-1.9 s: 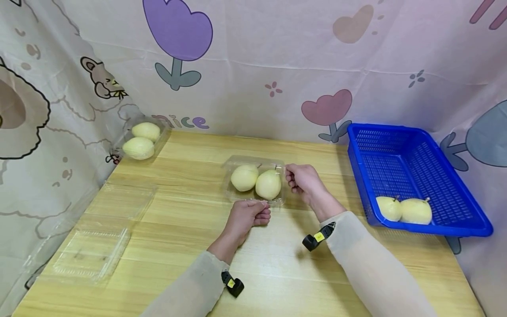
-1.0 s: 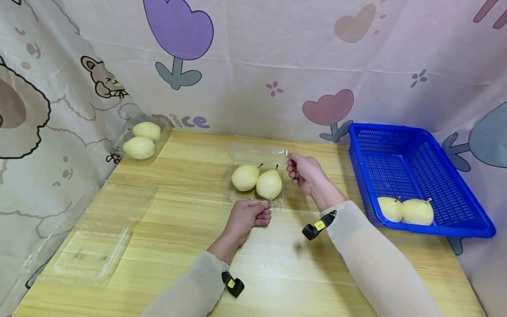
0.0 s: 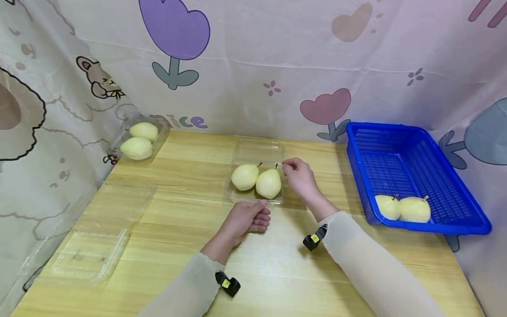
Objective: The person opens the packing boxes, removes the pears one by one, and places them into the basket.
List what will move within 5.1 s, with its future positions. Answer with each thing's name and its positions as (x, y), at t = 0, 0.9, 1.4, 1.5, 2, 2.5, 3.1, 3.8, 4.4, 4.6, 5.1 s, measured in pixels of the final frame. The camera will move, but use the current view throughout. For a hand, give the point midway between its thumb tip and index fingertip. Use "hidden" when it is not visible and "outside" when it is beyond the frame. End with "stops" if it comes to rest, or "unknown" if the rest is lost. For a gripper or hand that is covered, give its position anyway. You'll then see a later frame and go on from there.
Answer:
clear plastic clamshell box: (256, 174) (258, 173) (259, 173) (260, 173) (266, 174) stops
yellow pear: (268, 183) (268, 183) (268, 183) (268, 183) (268, 183) (279, 187) (278, 186) (277, 186) (277, 184) stops
left hand: (264, 209) (235, 177) unknown
right hand: (279, 164) (267, 187) (271, 188) (273, 187) (278, 185) (281, 174) (276, 177) (271, 184) (274, 185) stops

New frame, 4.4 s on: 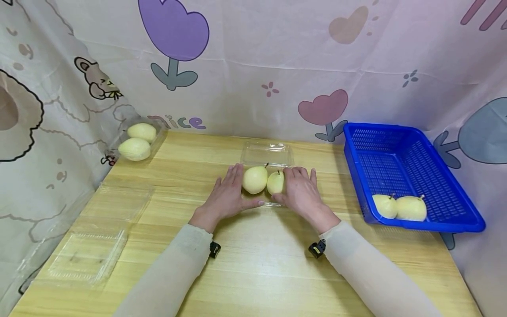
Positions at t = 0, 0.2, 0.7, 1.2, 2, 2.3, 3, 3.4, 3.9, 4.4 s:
yellow pear: (276, 183) (277, 182) (278, 180) (279, 178) (308, 167) (353, 157) (384, 170) (378, 176) (375, 180) (374, 180)
right hand: (273, 185) (274, 184) (275, 182) (276, 181) (303, 171) (348, 160) (380, 168) (374, 176) (371, 183) (371, 182)

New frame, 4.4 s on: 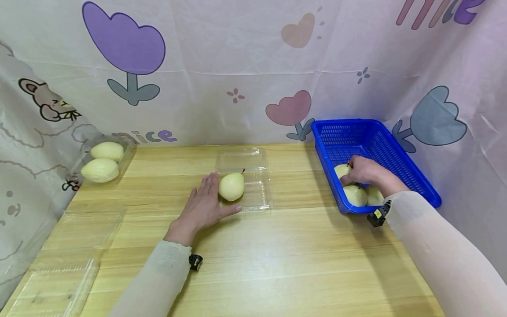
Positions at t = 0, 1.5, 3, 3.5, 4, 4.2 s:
right hand: (342, 175) (238, 180) (225, 186) (235, 186) stops

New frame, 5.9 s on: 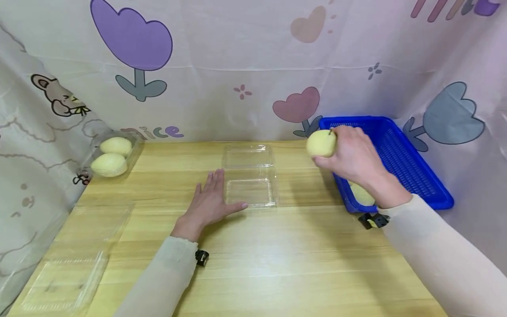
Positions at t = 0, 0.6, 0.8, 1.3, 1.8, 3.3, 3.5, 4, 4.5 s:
yellow pear: (321, 144) (376, 141) (381, 145) (377, 163) (374, 169) (373, 174) stops
right hand: (319, 148) (374, 144) (380, 149) (379, 163) (372, 177) (378, 154) (373, 151) (356, 153) (335, 163)

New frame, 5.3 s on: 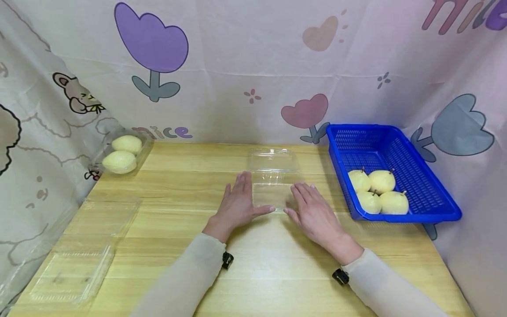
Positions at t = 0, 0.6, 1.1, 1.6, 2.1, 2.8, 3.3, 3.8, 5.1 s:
clear plastic clamshell box: (275, 180) (298, 178) (305, 177) (310, 175) stops
clear plastic box with two pears: (124, 153) (124, 153) (124, 153) (124, 153) (124, 153) (124, 153) (124, 153) (123, 151) (143, 157)
left hand: (256, 190) (278, 184) (283, 184) (289, 185) (282, 181) (203, 161) (150, 150) (131, 157) (154, 169)
right hand: (285, 199) (297, 197) (312, 193) (306, 195) (296, 196) (286, 196) unknown

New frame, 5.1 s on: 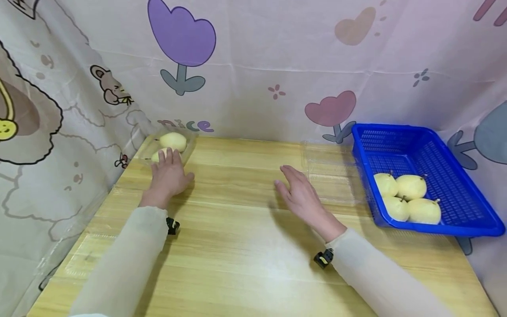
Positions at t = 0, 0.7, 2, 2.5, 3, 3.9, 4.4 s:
clear plastic box with two pears: (167, 148) (199, 156) (253, 176) (252, 178) (252, 178) (246, 183) (242, 184)
left hand: (177, 161) (205, 175) (249, 201) (244, 194) (244, 193) (228, 195) (216, 192)
right hand: (274, 174) (262, 175) (272, 167) (272, 178) (259, 181) (251, 202) (249, 200)

